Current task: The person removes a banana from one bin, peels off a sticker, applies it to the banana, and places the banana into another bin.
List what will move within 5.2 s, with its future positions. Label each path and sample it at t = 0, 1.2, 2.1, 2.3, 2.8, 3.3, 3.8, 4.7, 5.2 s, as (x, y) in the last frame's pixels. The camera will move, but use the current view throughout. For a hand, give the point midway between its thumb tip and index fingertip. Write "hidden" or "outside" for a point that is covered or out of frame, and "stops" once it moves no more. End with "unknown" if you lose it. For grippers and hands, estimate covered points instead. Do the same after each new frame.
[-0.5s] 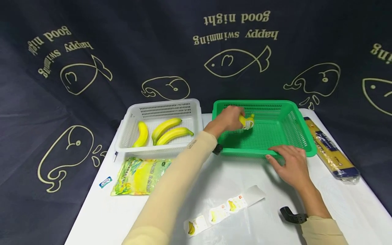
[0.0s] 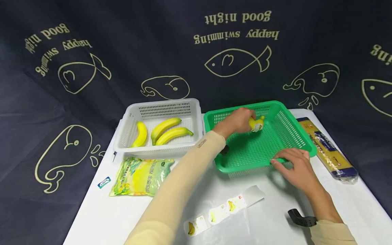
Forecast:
yellow banana with label: (254, 125) (248, 136) (247, 138) (245, 133) stops
green plastic basket: (258, 136) (255, 147) (256, 146) (257, 144) (259, 140) (259, 138) (259, 136) stops
left hand: (254, 123) (243, 136) (246, 130) (243, 126) (227, 123) (207, 124) (197, 126) (174, 145) (173, 147)
right hand: (274, 161) (281, 164) (280, 164) (280, 163) (281, 156) (280, 153) (278, 150) stops

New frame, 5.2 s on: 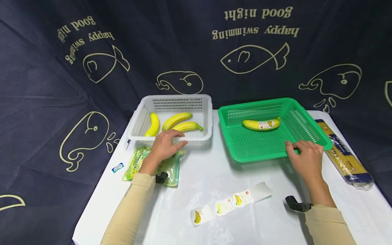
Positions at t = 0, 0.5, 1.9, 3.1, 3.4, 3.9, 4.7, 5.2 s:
white plastic basket: (172, 120) (174, 122) (178, 127) stops
yellow banana with green tips: (186, 126) (186, 126) (186, 126) (186, 126) (186, 126) (186, 126) (186, 126) (182, 136)
left hand: (185, 140) (184, 144) (177, 151) (172, 147) stops
right hand: (291, 147) (292, 146) (293, 144) (284, 132) (261, 125) (226, 124) (195, 127) (193, 138)

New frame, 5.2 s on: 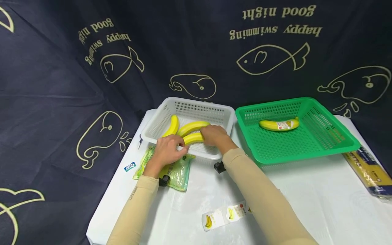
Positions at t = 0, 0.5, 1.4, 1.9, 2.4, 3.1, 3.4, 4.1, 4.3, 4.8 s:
yellow banana with green tips: (198, 137) (197, 138) (196, 139) (195, 130) (201, 115) (217, 119) (222, 133) (232, 172) stops
right hand: (206, 140) (202, 139) (200, 138) (199, 131) (205, 117) (224, 124) (230, 137) (241, 174) stops

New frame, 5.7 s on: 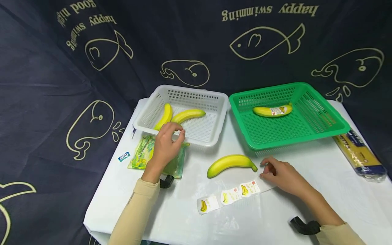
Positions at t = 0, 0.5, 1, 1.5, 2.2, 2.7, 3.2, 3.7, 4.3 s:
white strip of banana stickers: (238, 193) (232, 192) (230, 193) (229, 202) (240, 195) (235, 191) (234, 195) (234, 193) (231, 192)
banana label sticker: (249, 189) (244, 187) (239, 191) (241, 194) (235, 191) (235, 188) stops
left hand: (183, 132) (220, 172) (231, 190) (241, 196) (237, 196) (236, 192) (235, 188) stops
right hand: (261, 171) (260, 177) (258, 180) (245, 185) (239, 186) (239, 186) stops

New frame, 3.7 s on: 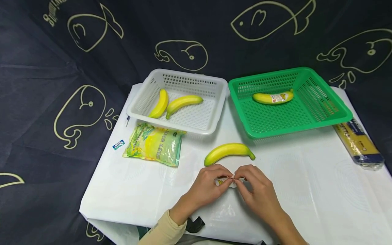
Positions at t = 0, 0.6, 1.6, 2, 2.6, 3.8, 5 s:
white strip of banana stickers: (232, 184) (229, 183) (228, 183) (228, 184) (228, 186) (236, 213) (237, 209)
banana label sticker: (231, 180) (230, 179) (230, 176) (230, 177) (232, 180) (237, 186) (235, 172)
left hand: (233, 180) (233, 180) (229, 175) (228, 174) (229, 174) (232, 179) (230, 169)
right hand: (235, 181) (236, 181) (235, 183) (237, 185) (241, 192) (247, 192) (245, 173)

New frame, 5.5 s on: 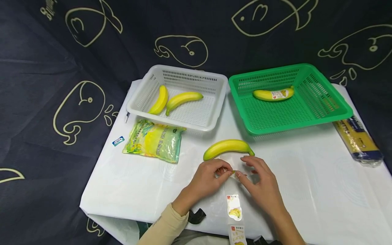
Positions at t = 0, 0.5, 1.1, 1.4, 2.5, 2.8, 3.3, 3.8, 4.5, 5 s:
yellow banana with green tips: (228, 146) (229, 146) (226, 153) (225, 155) stops
banana label sticker: (233, 172) (237, 173) (235, 163) (231, 159) (226, 155) stops
left hand: (233, 173) (227, 154) (225, 156) (224, 160) (224, 156) (224, 157) (225, 155) (226, 153) (223, 156) (221, 154)
right hand: (240, 168) (243, 171) (243, 163) (238, 158) (233, 155) (234, 154) (236, 150) (233, 153) (234, 153) (231, 155)

